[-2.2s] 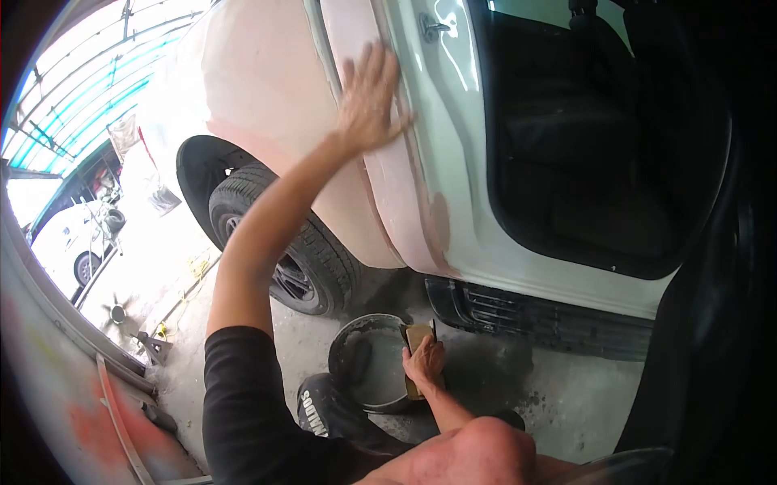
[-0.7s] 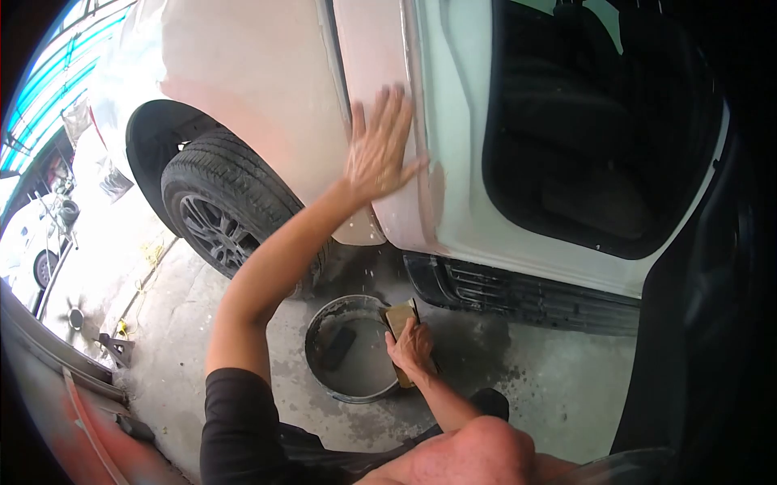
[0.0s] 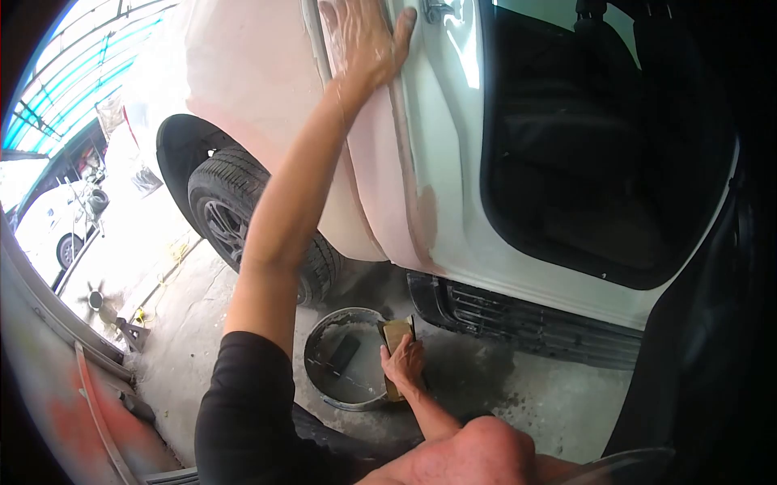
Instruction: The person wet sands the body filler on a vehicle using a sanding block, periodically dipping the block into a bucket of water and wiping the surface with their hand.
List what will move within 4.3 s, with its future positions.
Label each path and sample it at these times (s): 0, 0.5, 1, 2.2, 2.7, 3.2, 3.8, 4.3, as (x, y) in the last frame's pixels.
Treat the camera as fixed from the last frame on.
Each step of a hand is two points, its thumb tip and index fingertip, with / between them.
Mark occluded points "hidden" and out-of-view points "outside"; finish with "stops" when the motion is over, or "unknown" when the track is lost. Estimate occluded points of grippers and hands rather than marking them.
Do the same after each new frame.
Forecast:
sanding block wrapped in tan sandpaper: (401, 356) (399, 357) (400, 356) (401, 357) (402, 356) (401, 355) (391, 379) (383, 339)
left hand: (409, 10)/outside (424, 118)/(377, 72) (431, 198)/(391, 154) (426, 166)/(387, 105) (427, 92)/(376, 36) (412, 15)/outside (423, 197)/(406, 134) (347, 341)/(346, 337)
right hand: (383, 346)/(406, 337) (383, 347)/(405, 336) (382, 347)/(404, 337) (383, 347)/(405, 338) (383, 346)/(405, 336) (381, 349)/(404, 335) (363, 374)/(369, 374) (361, 343)/(377, 316)

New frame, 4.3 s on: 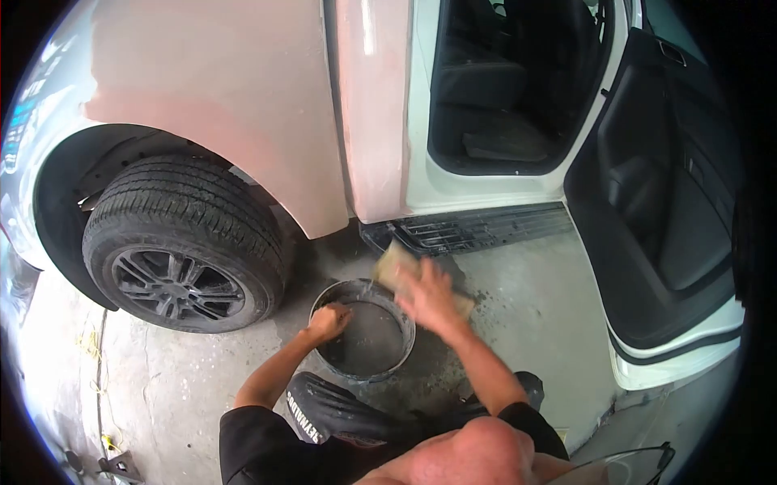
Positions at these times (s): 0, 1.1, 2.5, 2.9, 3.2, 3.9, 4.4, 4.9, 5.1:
sanding block wrapped in tan sandpaper: (419, 281) (401, 123) (406, 39) (411, 77) (398, 18) (385, 1) (386, 15) outside (405, 86)
right hand: (399, 298)/(402, 266) (382, 133)/(379, 100) (385, 54)/(387, 14) (389, 98)/(389, 57) (372, 33)/outside (352, 8)/outside (356, 36)/outside outside (383, 104)/(380, 62)

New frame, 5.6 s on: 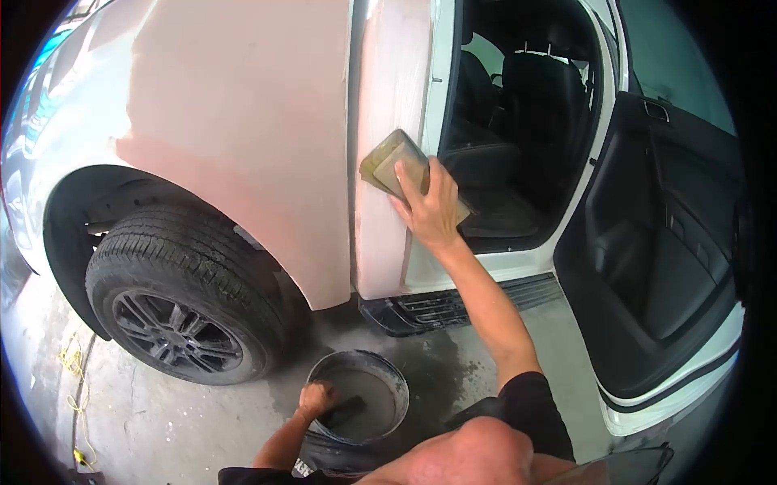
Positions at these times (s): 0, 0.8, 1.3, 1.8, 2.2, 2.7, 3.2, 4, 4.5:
sanding block wrapped in tan sandpaper: (413, 183) (416, 84) (423, 116) (401, 198) (400, 169) (413, 165) (424, 161) (469, 97) (449, 114)
right hand: (395, 188)/(396, 152) (383, 86)/(391, 45) (397, 123)/(408, 88) (382, 205)/(375, 181) (378, 174)/(376, 139) (389, 175)/(395, 140) (400, 162)/(416, 127) (405, 52)/(424, 18) (406, 104)/(419, 68)

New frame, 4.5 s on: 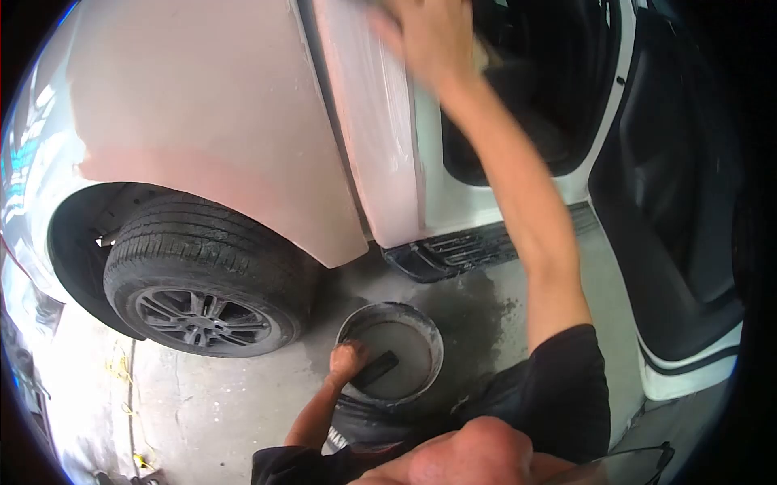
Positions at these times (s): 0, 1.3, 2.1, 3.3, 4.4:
sanding block wrapped in tan sandpaper: (435, 19) outside (415, 79) outside (397, 147)
right hand: (375, 18)/outside outside (388, 96)/(386, 52) outside (378, 159)/(355, 139)

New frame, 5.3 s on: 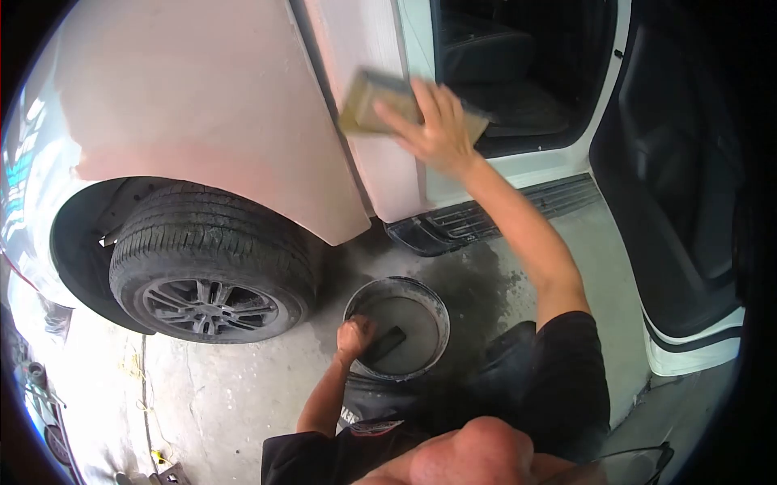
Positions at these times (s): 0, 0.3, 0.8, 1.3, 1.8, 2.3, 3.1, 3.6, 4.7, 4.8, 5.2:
sanding block wrapped in tan sandpaper: (412, 114) outside outside outside outside (395, 23) outside (402, 16) (385, 81) (387, 60) (409, 105)
right hand: (391, 120)/(369, 94) outside outside outside outside (373, 42)/outside outside (342, 45)/(329, 7) (359, 100)/(345, 62) (363, 80)/(341, 38) (386, 125)/(367, 92)

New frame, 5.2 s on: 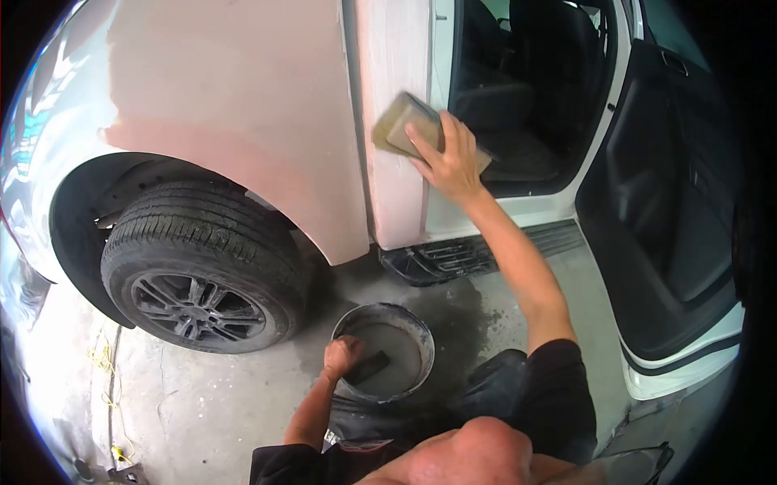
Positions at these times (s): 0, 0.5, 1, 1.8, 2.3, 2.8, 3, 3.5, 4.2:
sanding block wrapped in tan sandpaper: (430, 141) (428, 156) (428, 157) (419, 172) (418, 180) (419, 152) (421, 88) (426, 28) (425, 115)
right hand: (406, 156)/(398, 124) (410, 159)/(399, 134) (408, 165)/(396, 143) (405, 180)/(389, 163) (403, 183)/(383, 166) (402, 158)/(381, 141) (389, 89)/(380, 53) (393, 39)/outside (403, 130)/(387, 99)

